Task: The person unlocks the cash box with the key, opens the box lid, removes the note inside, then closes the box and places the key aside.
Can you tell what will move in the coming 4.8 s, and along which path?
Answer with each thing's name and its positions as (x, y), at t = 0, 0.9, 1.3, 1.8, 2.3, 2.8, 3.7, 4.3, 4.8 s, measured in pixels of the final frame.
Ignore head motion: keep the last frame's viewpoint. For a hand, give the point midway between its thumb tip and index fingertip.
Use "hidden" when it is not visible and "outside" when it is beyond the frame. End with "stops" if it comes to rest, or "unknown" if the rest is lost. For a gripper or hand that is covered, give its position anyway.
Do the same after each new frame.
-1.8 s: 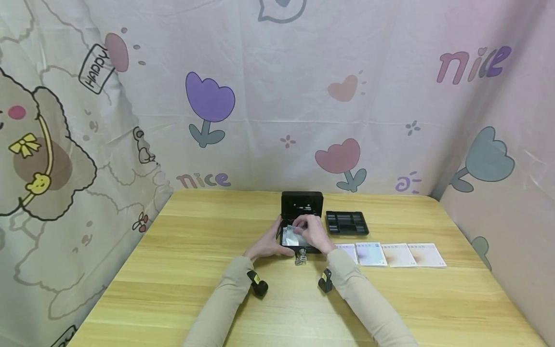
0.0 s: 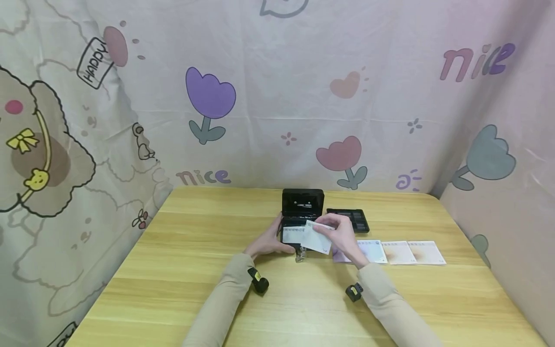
pale green banknote: (317, 238) (339, 264) (346, 271) (348, 276) (348, 278) (347, 279) (349, 281) (345, 289) (345, 289)
right hand: (309, 226) (333, 255) (344, 264) (343, 271) (342, 274) (341, 274) (342, 274) (335, 263) (324, 251)

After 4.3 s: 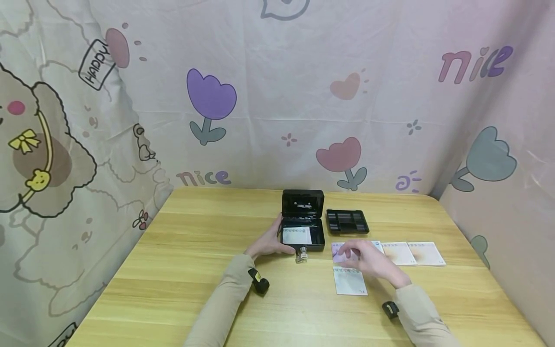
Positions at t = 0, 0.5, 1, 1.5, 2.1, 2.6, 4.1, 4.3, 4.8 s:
right hand: (336, 264) (324, 252) (304, 236) (290, 230) (286, 234) (286, 235) (285, 230) stops

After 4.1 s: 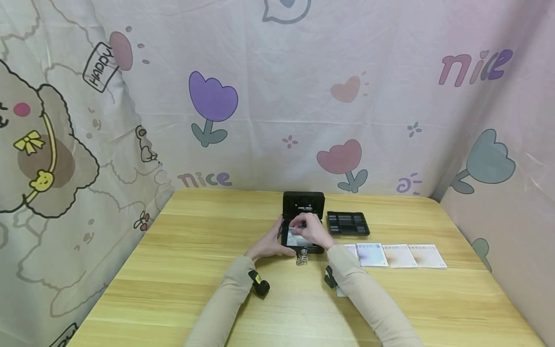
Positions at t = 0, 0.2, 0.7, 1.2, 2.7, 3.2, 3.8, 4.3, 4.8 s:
pale green banknote: (297, 237) (297, 237) (296, 238) (296, 237) (313, 228) (351, 256) (385, 278) (384, 281) (384, 283)
right hand: (286, 231) (286, 231) (285, 230) (285, 229) (305, 216) (344, 243) (375, 268) (372, 275) (371, 277)

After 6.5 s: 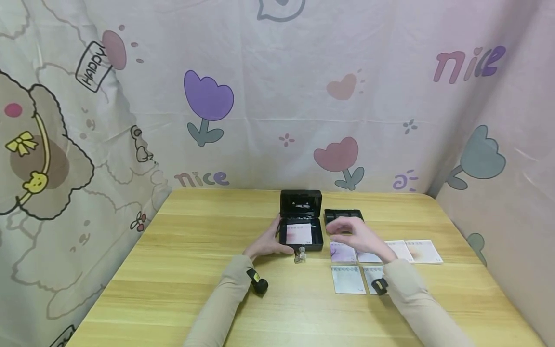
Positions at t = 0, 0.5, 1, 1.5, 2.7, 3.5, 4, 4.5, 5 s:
pink banknote: (299, 233) (299, 233) (299, 233) (299, 233) (298, 236) (302, 233) (304, 229) (320, 236) (363, 257)
right hand: (325, 236) (293, 225) (285, 227) (286, 232) (292, 231) (288, 227) (291, 219) (311, 222) (350, 242)

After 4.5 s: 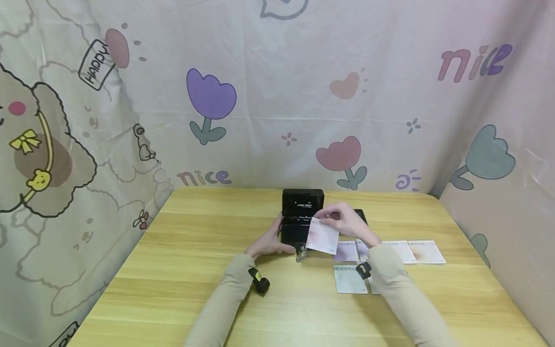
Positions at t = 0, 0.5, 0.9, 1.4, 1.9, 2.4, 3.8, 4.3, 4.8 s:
pink banknote: (323, 236) (365, 256) (397, 269) (416, 276) (418, 279) (417, 280) (430, 284) stops
right hand: (313, 222) (352, 242) (385, 255) (402, 264) (404, 269) (402, 270) (363, 220) (350, 215) (342, 216)

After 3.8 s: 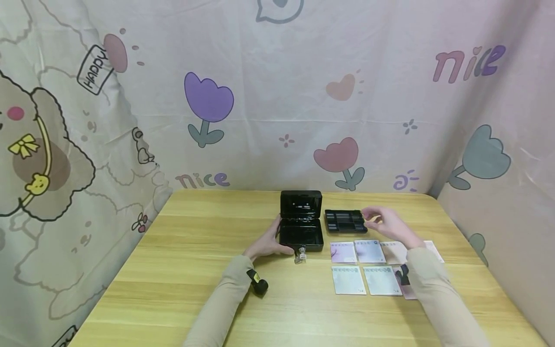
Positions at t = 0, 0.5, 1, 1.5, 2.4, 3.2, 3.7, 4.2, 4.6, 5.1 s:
black coin tray: (345, 221) (345, 221) (345, 221) (345, 222) (345, 222) (345, 220) (345, 223) (332, 228) (319, 231) (305, 233)
right hand: (361, 220) (348, 215) (340, 217) (338, 221) (340, 226) (342, 223) (341, 227) (328, 232) (317, 233) (302, 233)

